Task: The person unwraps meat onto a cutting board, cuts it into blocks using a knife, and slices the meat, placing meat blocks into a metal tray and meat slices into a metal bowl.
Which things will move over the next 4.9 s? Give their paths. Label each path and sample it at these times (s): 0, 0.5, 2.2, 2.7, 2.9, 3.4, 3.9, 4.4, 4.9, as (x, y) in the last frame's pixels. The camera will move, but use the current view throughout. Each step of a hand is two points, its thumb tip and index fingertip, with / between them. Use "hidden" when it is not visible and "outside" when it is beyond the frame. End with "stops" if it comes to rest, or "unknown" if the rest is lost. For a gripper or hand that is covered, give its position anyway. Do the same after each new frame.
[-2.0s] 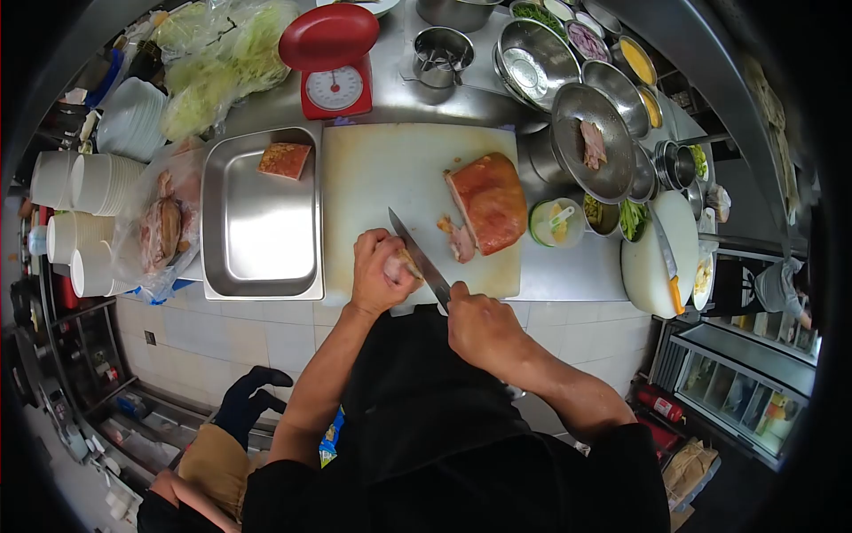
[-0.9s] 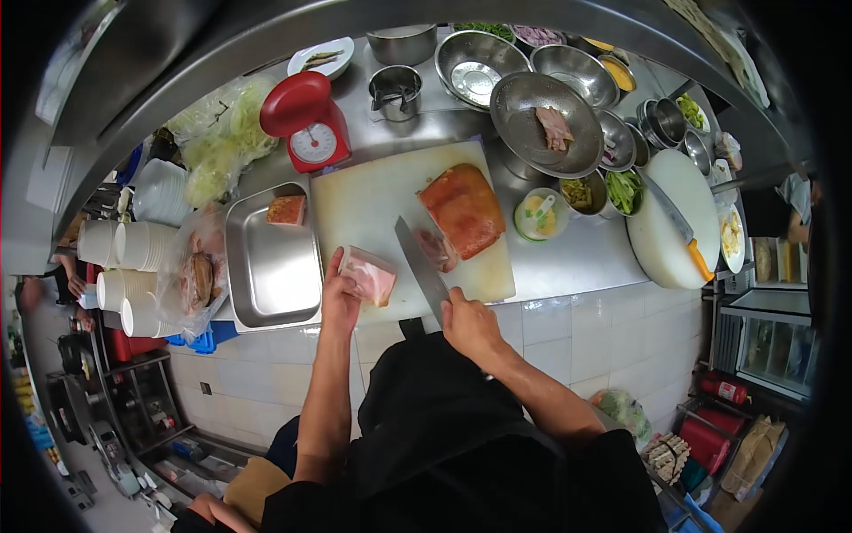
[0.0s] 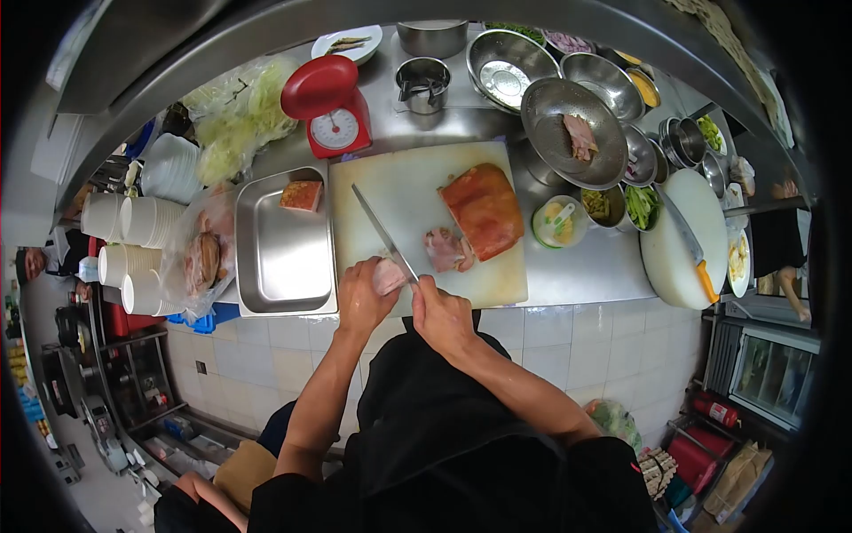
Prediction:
large kitchen knife: (389, 241) (413, 287) (417, 283) (431, 283) (440, 265) (437, 267) (436, 289) (422, 281) (419, 270)
small pork block: (387, 276) (385, 277) hidden (334, 154) (387, 253) (393, 286) (379, 306) (385, 283) (374, 273)
left hand: (394, 288)/(379, 259) (393, 287)/(377, 259) (319, 85)/(311, 77) (320, 143)/(330, 132) (379, 250)/(379, 241) (384, 308)/(385, 297) (382, 329)/(369, 285) (382, 273)/(369, 252) (388, 285)/(353, 258)
right hand: (418, 292)/(425, 290) (442, 327)/(445, 321) (439, 322)/(449, 321) (453, 306)/(463, 307) (462, 293)/(469, 291) (462, 305)/(468, 301) (463, 318)/(471, 316) (452, 317)/(458, 313) (445, 310)/(451, 306)

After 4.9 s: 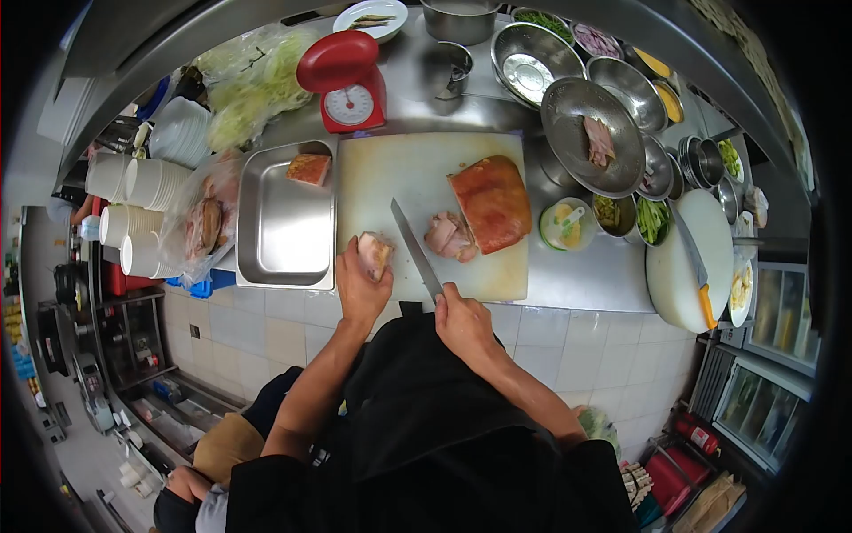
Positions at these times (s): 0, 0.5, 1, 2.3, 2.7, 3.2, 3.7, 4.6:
large kitchen knife: (419, 256) (418, 265) (417, 274) (406, 251) (416, 265) (425, 251) (418, 254) (415, 278)
small pork block: (374, 255) (392, 265) (395, 265) (395, 260) (398, 259) (390, 264) stops
left hand: (386, 268)/(354, 237) (388, 264)/(374, 239) (395, 269)/(394, 249) (396, 269)/(394, 250) (399, 268)/(397, 248) (407, 272)/(376, 251) (385, 282)/(389, 249) (397, 281)/(387, 250)
right hand: (442, 299)/(448, 296) (444, 317)/(450, 314) (446, 332)/(452, 326) (438, 311)/(438, 303) (440, 323)/(442, 317) (451, 300)/(451, 290) (445, 302)/(450, 292) (441, 329)/(444, 326)

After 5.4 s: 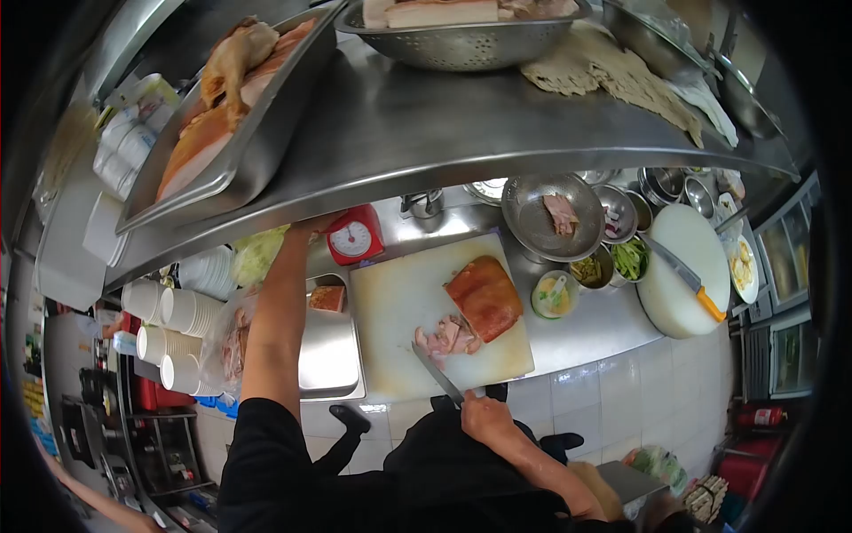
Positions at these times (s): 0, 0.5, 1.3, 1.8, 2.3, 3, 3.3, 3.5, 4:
large kitchen knife: (441, 377) (438, 374) (437, 374) (434, 376) (469, 362) (528, 361) (556, 361) (546, 350) (506, 354)
small pork block: (354, 277) (323, 222) (303, 275) (293, 305) stops
large skin-on pork slab: (485, 297) (485, 297) (485, 297) (485, 297) (485, 297) (485, 297) (485, 297) (485, 297) (425, 317)
bunch of pink meat slices: (450, 338) (450, 338) (450, 338) (450, 338) (450, 338) (425, 271) (557, 200) (556, 219) (556, 219)
left hand: (344, 208)/(335, 204) (335, 195)/(328, 193) (330, 184)/(328, 186) (305, 309)/(291, 293) (390, 334)/(377, 318) (443, 273)/(437, 263) (562, 213)/(553, 178) (491, 229)/(473, 211) (421, 346)/(415, 298)
right hand: (466, 405)/(472, 402) (464, 406)/(468, 400) (462, 406)/(468, 401) (459, 403)/(467, 397) (487, 396)/(495, 397) (538, 400)/(542, 404) (559, 398)/(562, 402) (555, 383)/(559, 384) (523, 388)/(532, 385)

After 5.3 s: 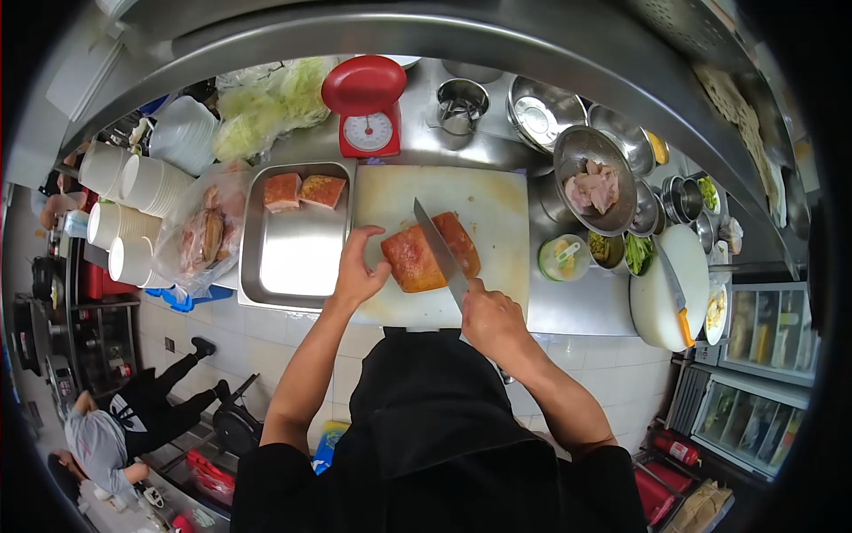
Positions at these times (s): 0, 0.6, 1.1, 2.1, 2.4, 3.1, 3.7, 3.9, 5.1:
large kitchen knife: (445, 257) (434, 255) (415, 239) (476, 280) (456, 288) (458, 281) (448, 284) (431, 267) (464, 282)
large skin-on pork slab: (430, 252) (434, 251) (434, 252) (475, 227) stops
oblong skin-on pork block: hidden hidden hidden (412, 265) (424, 276) (419, 277) (417, 279) stops
left hand: (381, 259)/(380, 232) (409, 247)/(410, 228) (408, 247)/(408, 230) (412, 248)/(408, 233) (422, 267)/(408, 282) (434, 299)/(416, 261) (433, 298)/(417, 261) (431, 300)/(415, 262) (382, 276)/(387, 262)
right hand: (468, 299)/(475, 295) (467, 303)/(472, 293) (427, 268)/(437, 260) (496, 309)/(503, 305) (475, 329)/(480, 328) (475, 336)/(478, 330) (462, 335)/(463, 332) (446, 320)/(447, 315) (485, 315)/(491, 312)

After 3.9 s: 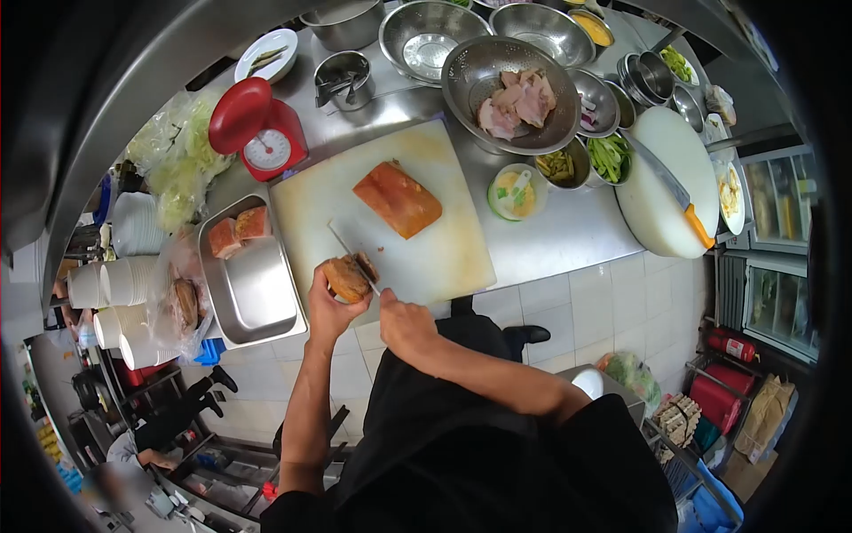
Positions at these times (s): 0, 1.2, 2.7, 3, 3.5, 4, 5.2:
large kitchen knife: (357, 263) (379, 272) (403, 265) (393, 261) (398, 253) (367, 268) (363, 267)
oblong skin-on pork block: (346, 278) (346, 284) (365, 292) (365, 292) (360, 277) (347, 283) (338, 288)
left hand: (369, 295)/(341, 263) (316, 288)/(316, 273) (346, 279)/(338, 267) (351, 292)/(345, 283) (335, 268)/(335, 261) (341, 272)/(336, 256) (285, 282)/(284, 272)
right hand: (391, 310)/(393, 304) (411, 301)/(421, 294) (418, 311)/(428, 307) (416, 307)/(427, 303) (420, 292)/(425, 285) (399, 308)/(408, 302) (392, 299)/(404, 293)

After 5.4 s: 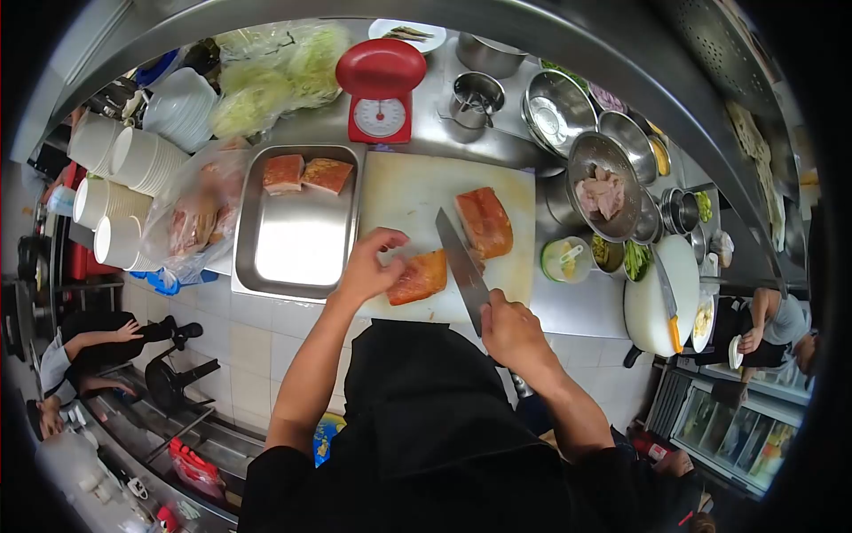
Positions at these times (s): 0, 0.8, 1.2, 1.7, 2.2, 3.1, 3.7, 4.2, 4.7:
large kitchen knife: (465, 273) (449, 272) (442, 271) (450, 277) (469, 277) (449, 277) (459, 292) (437, 293) (450, 300)
oblong skin-on pork block: (417, 276) (433, 274) (429, 269) (428, 273) (402, 78) (388, 112) (379, 135) (404, 276) (399, 261)
left hand: (399, 256)/(403, 243) (429, 273)/(427, 263) (428, 271)/(427, 263) (423, 291)/(435, 239) (415, 93)/(411, 37) (409, 90)/(409, 38) (373, 106)/(411, 131) (406, 308)/(406, 246) (388, 280)/(413, 225)
right hand: (487, 309)/(495, 306) (477, 292)/(476, 296) (462, 310)/(471, 299) (471, 315)/(474, 310) (481, 325)/(483, 315) (458, 328)/(460, 328) (461, 325)/(465, 326) (436, 349)/(438, 344) (444, 348)/(447, 353)

